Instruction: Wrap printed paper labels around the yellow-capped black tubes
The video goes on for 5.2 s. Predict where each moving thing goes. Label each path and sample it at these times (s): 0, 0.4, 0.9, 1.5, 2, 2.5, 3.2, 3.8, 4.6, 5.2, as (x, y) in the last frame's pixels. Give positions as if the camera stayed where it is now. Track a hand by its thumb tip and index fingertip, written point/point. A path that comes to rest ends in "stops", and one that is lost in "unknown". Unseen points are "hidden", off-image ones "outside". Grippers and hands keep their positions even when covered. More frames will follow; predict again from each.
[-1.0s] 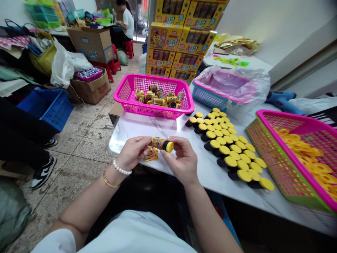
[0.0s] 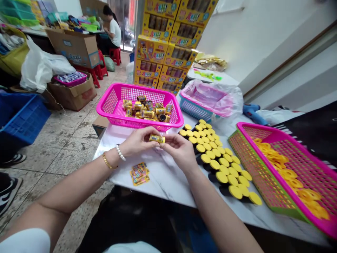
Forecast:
yellow-capped black tube: (157, 139) (159, 145) (160, 148) (158, 148) (156, 128) (162, 107) hidden hidden hidden hidden
printed yellow label: (155, 138) (157, 145) (159, 147) (157, 148) (154, 126) (162, 106) hidden hidden hidden hidden
printed yellow label: hidden hidden hidden hidden hidden (136, 172) (142, 159) (155, 167) (151, 171) (148, 172)
left hand: (160, 145)/(159, 138) (163, 137)/(157, 144) (162, 137)/(159, 149) (162, 135)/(159, 149) (153, 126)/(154, 132) (148, 149)/(145, 147) (141, 159)/(138, 160) (152, 172)/(150, 170) (142, 171)/(142, 170) (140, 174)/(141, 173)
right hand: (159, 144)/(161, 138) (163, 145)/(161, 137) (165, 146)/(164, 141) (162, 149)/(162, 145) (161, 120)/(164, 121) (160, 110)/(165, 99) (177, 133)/(176, 131) (158, 168)/(153, 169) (155, 169)/(152, 179) (151, 171)/(149, 180)

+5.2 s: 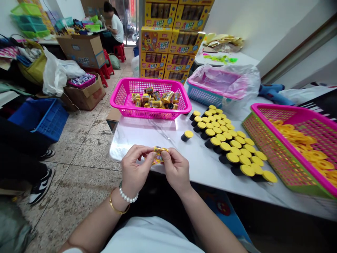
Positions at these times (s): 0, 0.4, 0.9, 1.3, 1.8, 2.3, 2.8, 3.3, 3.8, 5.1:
yellow-capped black tube: (187, 136) (187, 136) (185, 129) (183, 122) (181, 113) (178, 121) (181, 121) (179, 122) (174, 125) (173, 118)
printed yellow label: (160, 150) (156, 149) (156, 131) (164, 122) (169, 115) (170, 118) (173, 120) (171, 120) (170, 124) (170, 118)
left hand: (153, 152)/(154, 152) (154, 152)/(154, 152) (155, 127)/(154, 133) (162, 119)/(160, 120) (165, 114)/(166, 114) (171, 115)/(168, 119) (173, 118)/(168, 120) (170, 118)/(166, 120) (176, 121)/(172, 123) (171, 115)/(167, 125)
right hand: (163, 151)/(161, 159) (158, 153)/(156, 159) (186, 135)/(177, 132) (183, 124)/(181, 114) (181, 116)/(180, 110) (176, 122)/(177, 116) (177, 124)/(179, 117) (176, 124)/(179, 118) (176, 129)/(174, 118) (169, 116)/(171, 111)

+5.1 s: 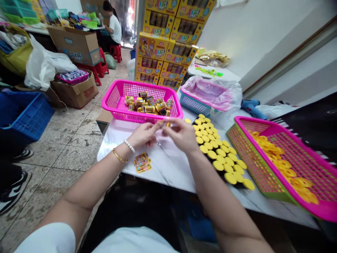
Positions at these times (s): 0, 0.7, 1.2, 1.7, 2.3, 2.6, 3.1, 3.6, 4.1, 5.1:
yellow-capped black tube: hidden hidden hidden hidden hidden hidden hidden (216, 165) (203, 164) (189, 166)
printed yellow label: (142, 162) (155, 148) (187, 159) (184, 160) (179, 161) (176, 162) (175, 168) (186, 160) (188, 159) (182, 163)
left hand: (164, 121)/(159, 131) (149, 143)/(149, 148) (175, 157)/(174, 161) (172, 158)/(171, 161) (170, 164)/(167, 162) (167, 163)/(164, 161) (171, 162)/(163, 162) (184, 157)/(177, 157) (183, 156)/(177, 156) (185, 166)/(181, 157)
right hand: (162, 122)/(164, 117) (170, 154)/(166, 154) (188, 155)/(176, 158) (178, 159)/(171, 161) (171, 162)/(167, 171) (169, 162)/(168, 175) (214, 166)/(220, 161) (212, 166)/(214, 158) (202, 163)/(200, 160) (185, 172)/(190, 160)

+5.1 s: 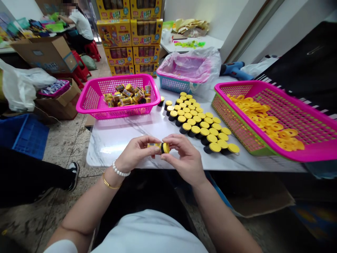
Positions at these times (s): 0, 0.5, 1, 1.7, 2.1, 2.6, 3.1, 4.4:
yellow-capped black tube: (162, 148) (156, 149) (151, 147) (139, 151) (137, 149) (136, 90) hidden hidden
printed yellow label: (154, 147) (153, 148) (149, 146) (138, 150) (136, 149) (135, 92) hidden hidden
printed yellow label: hidden hidden hidden hidden hidden (131, 154) (143, 140) (155, 150)
left hand: (161, 149)/(160, 141) (161, 153)/(162, 145) (152, 136)/(148, 146) (143, 138)/(143, 149) (137, 137)/(142, 150) (131, 150)/(130, 149) (139, 137)/(138, 138) (153, 154)/(150, 155)
right hand: (163, 154)/(165, 142) (162, 154)/(160, 145) (156, 151)/(155, 141) (147, 151)/(147, 147) (145, 152)/(143, 146) (139, 109)/(137, 99) (146, 145)/(146, 144) (155, 153)/(153, 158)

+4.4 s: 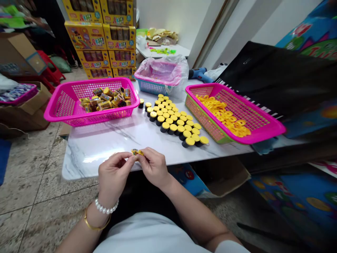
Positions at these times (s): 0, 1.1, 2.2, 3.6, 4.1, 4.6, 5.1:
yellow-capped black tube: hidden (156, 152) (148, 152) (125, 137) (112, 123) hidden hidden
printed yellow label: (137, 152) (142, 152) (142, 151) (123, 137) (110, 123) hidden hidden
printed yellow label: hidden hidden hidden (112, 164) (112, 164) (113, 161) (148, 121)
left hand: (135, 156)/(133, 157) (141, 147)/(139, 150) (137, 148)/(137, 151) (124, 123)/(128, 135) (109, 114)/(120, 128) (113, 156)/(114, 157) (145, 120)/(144, 121)
right hand: (137, 155)/(135, 160) (156, 155)/(156, 148) (147, 155)/(152, 149) (129, 139)/(126, 126) (112, 117)/(112, 113) (131, 150)/(128, 152) (143, 124)/(144, 129)

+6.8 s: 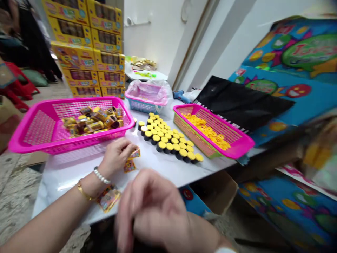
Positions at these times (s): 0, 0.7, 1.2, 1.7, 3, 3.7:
yellow-capped black tube: hidden hidden hidden hidden (147, 145) (141, 147)
printed yellow label: (134, 153) (146, 144) (143, 148) (142, 151) (130, 144) (131, 145)
left hand: (135, 145)/(133, 153) (136, 145)/(135, 151) (140, 150)/(138, 151) (140, 152)/(139, 152) (132, 141)/(130, 142) (133, 141)/(129, 144)
right hand: (140, 186)/(137, 181) (145, 146)/(144, 150) (141, 152)/(141, 158) (139, 154)/(142, 164) (150, 146)/(150, 142) (139, 149)/(146, 145)

